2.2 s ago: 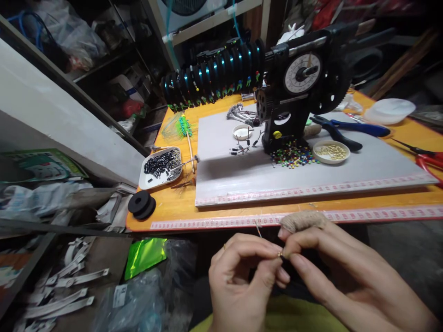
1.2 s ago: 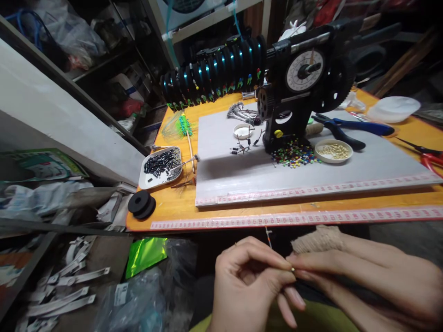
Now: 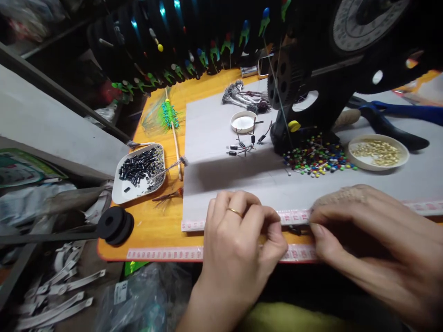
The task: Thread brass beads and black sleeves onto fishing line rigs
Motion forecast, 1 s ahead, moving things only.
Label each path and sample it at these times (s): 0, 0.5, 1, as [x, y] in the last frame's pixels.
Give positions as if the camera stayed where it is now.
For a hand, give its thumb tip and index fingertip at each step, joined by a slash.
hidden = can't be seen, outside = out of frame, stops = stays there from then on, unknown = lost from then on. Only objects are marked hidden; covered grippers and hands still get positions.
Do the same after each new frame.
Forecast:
fishing line rig with brass bead and black sleeves: [295, 229] [291, 229] [281, 228]
left hand: [264, 216]/[274, 223] [254, 220]/[264, 225] [243, 219]/[255, 225]
right hand: [312, 224]/[315, 232] [295, 226]/[299, 228] [289, 233]/[291, 227]

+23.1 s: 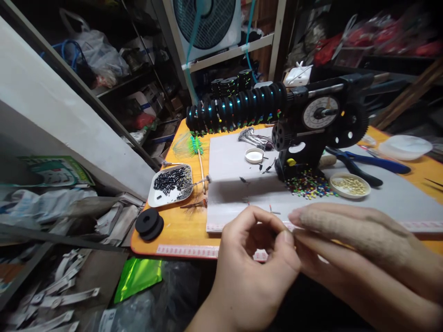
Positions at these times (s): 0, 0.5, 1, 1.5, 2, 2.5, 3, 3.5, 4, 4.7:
left hand: [306, 240]/[285, 242] [291, 235]/[301, 239] [277, 235]/[288, 243] [286, 233]/[286, 234] [285, 234]/[286, 233] [282, 237]/[291, 239] [271, 233]/[283, 237] [272, 238]/[282, 246] [302, 243]/[297, 242] [296, 237]/[286, 236]

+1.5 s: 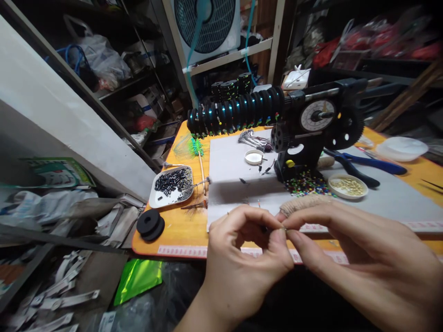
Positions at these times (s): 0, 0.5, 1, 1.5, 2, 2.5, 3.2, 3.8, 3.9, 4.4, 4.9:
fishing line rig with brass bead and black sleeves: [284, 230] [288, 229] [287, 230] [284, 232] [291, 233] [297, 232] [289, 230] [291, 227] [292, 228] [286, 226] [282, 225]
left hand: [284, 233]/[284, 234] [284, 234]/[285, 232] [281, 236]/[290, 238] [270, 233]/[282, 236] [271, 238]/[281, 245] [300, 242]/[295, 241] [294, 237]/[285, 236] [287, 231]/[290, 234] [286, 230]/[293, 236] [274, 230]/[283, 238] [310, 246]/[278, 233]
right hand: [289, 230]/[283, 231] [294, 230]/[286, 233] [302, 233]/[292, 234] [312, 236]/[303, 234] [307, 244]/[293, 242] [299, 237]/[293, 232] [296, 235]/[288, 231] [292, 238]/[291, 240] [295, 230]/[293, 234] [290, 235]/[283, 232] [292, 237]/[279, 228]

